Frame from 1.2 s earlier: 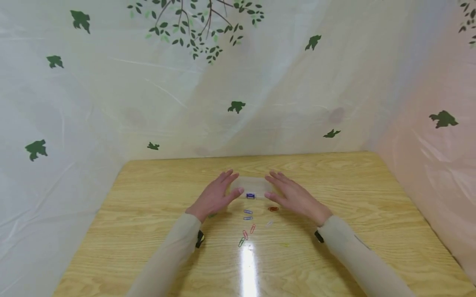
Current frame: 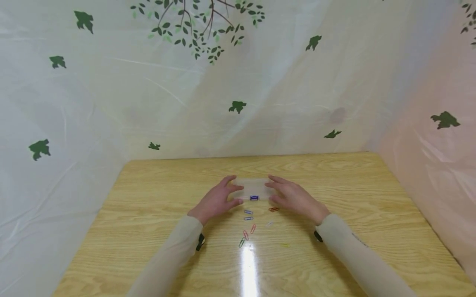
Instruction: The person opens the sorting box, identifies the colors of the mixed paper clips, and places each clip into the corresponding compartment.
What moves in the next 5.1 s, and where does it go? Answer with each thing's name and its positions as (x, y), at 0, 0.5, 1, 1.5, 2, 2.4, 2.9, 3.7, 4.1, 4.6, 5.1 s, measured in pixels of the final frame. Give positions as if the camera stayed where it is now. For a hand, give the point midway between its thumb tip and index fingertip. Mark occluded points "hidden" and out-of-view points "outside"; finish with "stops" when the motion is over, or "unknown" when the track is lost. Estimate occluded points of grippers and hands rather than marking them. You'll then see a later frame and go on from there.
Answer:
right hand: (268, 192) (258, 197) (258, 197) (257, 197) (257, 198) (257, 198) (257, 198) (258, 203) (259, 194) (267, 190) (268, 192)

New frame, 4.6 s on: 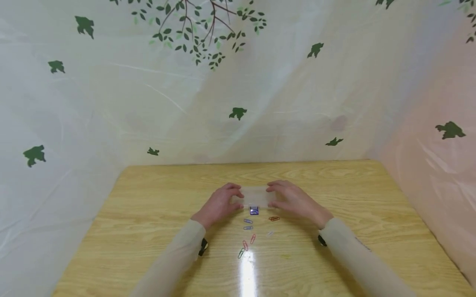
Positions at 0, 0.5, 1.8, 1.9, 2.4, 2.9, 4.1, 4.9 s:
left hand: (244, 202) (242, 196) (237, 190) (237, 191) (236, 191) (239, 196) stops
right hand: (268, 198) (269, 200) (275, 180) (275, 178) (274, 172) (274, 171) (274, 179) (276, 177)

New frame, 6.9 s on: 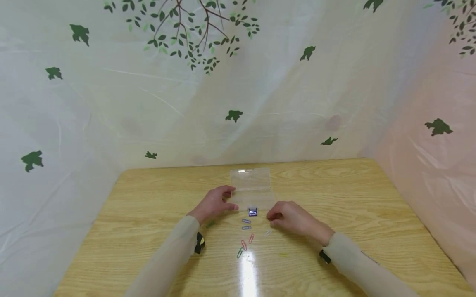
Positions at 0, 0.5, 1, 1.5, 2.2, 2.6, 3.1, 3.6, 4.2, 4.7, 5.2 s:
red paper clip: hidden hidden hidden (273, 219) (273, 204) (270, 200) (265, 197) (263, 197) (262, 199) (262, 203) (261, 205)
right hand: (270, 221) (273, 223) (275, 223) (275, 217) (275, 205) (271, 202) (266, 197) (266, 197) (263, 199) stops

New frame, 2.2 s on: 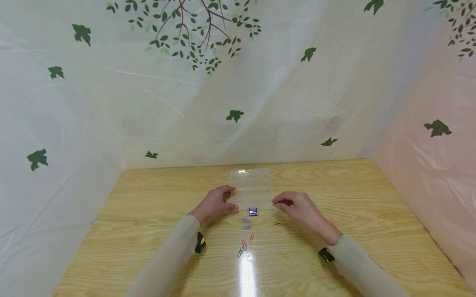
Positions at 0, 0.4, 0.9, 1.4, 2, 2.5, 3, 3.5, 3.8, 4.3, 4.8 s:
red paper clip: (274, 204) (270, 200) (265, 197) (264, 197) (262, 199) (262, 203) stops
right hand: (276, 205) (271, 202) (266, 197) (266, 196) (264, 199) (263, 201) (264, 202) (270, 200) (270, 205) (268, 219) (265, 230)

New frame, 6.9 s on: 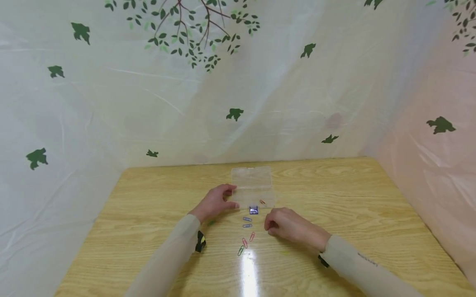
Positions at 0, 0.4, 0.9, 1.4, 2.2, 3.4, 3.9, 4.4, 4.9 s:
white paper clip: (268, 230) (268, 231) (269, 232) (268, 230) (270, 214) (272, 191) (270, 185) (269, 183) (267, 182)
right hand: (268, 231) (270, 232) (272, 232) (270, 227) (273, 215) (274, 191) (272, 185) (271, 183) (270, 182)

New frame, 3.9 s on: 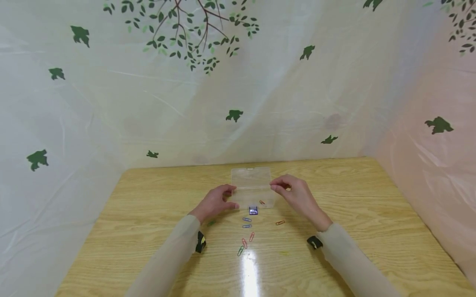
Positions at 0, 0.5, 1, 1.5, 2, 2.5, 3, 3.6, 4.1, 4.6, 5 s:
right hand: (272, 186) (271, 184) (269, 183) (268, 185) (267, 187) (266, 188) (267, 190) (269, 188) (274, 189) (276, 193) (277, 200)

